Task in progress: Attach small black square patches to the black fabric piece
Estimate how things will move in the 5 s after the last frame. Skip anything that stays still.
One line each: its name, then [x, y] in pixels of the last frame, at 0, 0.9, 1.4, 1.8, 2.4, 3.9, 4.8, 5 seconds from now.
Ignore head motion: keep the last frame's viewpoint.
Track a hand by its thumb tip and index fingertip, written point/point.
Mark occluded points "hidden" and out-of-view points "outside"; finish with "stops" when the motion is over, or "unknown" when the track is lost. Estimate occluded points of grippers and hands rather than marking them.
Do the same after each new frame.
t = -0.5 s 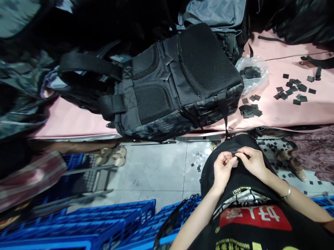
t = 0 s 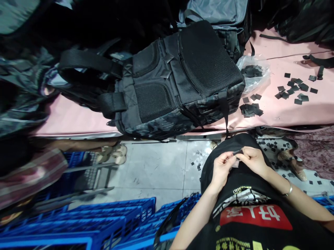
right hand: [237, 155]/[252, 162] [238, 162]/[243, 158] [237, 155]/[233, 153] [236, 154]/[237, 157] stops

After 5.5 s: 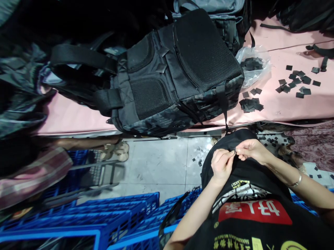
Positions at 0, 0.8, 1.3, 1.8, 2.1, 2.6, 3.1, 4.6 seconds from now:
small black square patch: [235, 151] [234, 151] [233, 149] [233, 150] [232, 148] [236, 149] [243, 154] [244, 148]
left hand: [233, 156]/[234, 155] [232, 156]/[234, 154] [232, 156]/[234, 153] [233, 156]/[233, 146] [232, 155]/[231, 143] [234, 154]/[234, 150] [240, 159]/[239, 156] [244, 152]/[236, 156]
right hand: [236, 151]/[237, 152] [235, 151]/[236, 151] [234, 151]/[236, 151] [235, 153]/[235, 154] [231, 152]/[232, 156] [236, 149]/[239, 155] [237, 162]/[250, 161] [244, 156]/[242, 154]

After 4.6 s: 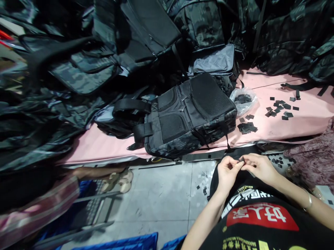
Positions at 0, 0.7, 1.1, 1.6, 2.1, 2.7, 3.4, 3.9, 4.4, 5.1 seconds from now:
small black square patch: [242, 160] [236, 152] [235, 156] [234, 155] [233, 148] [233, 144] [232, 143] [230, 143] stops
left hand: [242, 163]/[237, 166] [237, 156]/[230, 160] [239, 161]/[232, 164] [239, 161]/[232, 164] [233, 152]/[232, 157] [230, 150]/[232, 153] [230, 150]/[232, 153] [231, 149]/[233, 148] [230, 151]/[232, 152] [229, 148]/[231, 152]
right hand: [243, 166]/[241, 165] [238, 155]/[238, 150] [240, 158]/[237, 158] [240, 157]/[238, 159] [236, 152]/[231, 146] [234, 146]/[228, 143] [232, 146]/[229, 148] [233, 148]/[229, 144] [236, 150]/[228, 144] [235, 146]/[231, 145]

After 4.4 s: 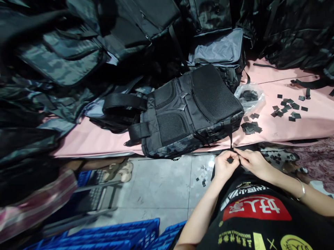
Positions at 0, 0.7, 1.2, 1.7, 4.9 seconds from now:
left hand: [237, 158]/[238, 160] [236, 156]/[237, 159] [236, 154]/[238, 157] [238, 152]/[238, 152] [232, 150]/[230, 152]
right hand: [242, 157]/[234, 150] [241, 154]/[237, 151] [242, 151]/[240, 153] [243, 153]/[243, 154] [290, 114]/[289, 111]

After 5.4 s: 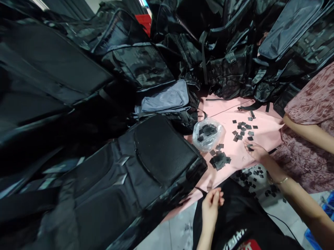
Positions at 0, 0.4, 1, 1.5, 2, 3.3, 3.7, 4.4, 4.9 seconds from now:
small black square patch: [250, 148] [229, 207] [225, 200] [235, 193] [242, 187] [236, 182] [233, 186] [237, 196] [231, 189]
left hand: [219, 192]/[221, 191] [219, 195]/[218, 190] [181, 241]/[184, 243] [194, 237]/[198, 243] [221, 178]/[221, 184] [234, 181]/[232, 181] [226, 184]/[230, 187] [229, 193]/[230, 196] outside
right hand: [249, 147]/[246, 142] [229, 208]/[219, 193] [223, 202]/[221, 202] [221, 195]/[232, 200] [240, 186]/[241, 191] [238, 187]/[234, 178] [234, 189]/[229, 185] [233, 187]/[236, 201] [229, 186]/[230, 190]

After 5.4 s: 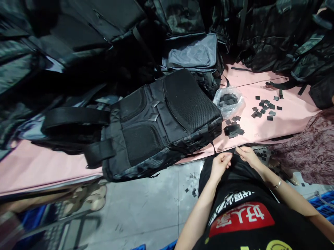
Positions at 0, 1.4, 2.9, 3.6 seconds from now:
small black square patch: [234, 151] [235, 152] [227, 149] [234, 121]
left hand: [230, 157]/[230, 158] [232, 149]/[233, 150] [231, 151]/[231, 154] [195, 175]/[193, 177]
right hand: [236, 148]/[243, 156] [240, 153]/[239, 156] [233, 139]/[231, 137] [237, 122]/[235, 123]

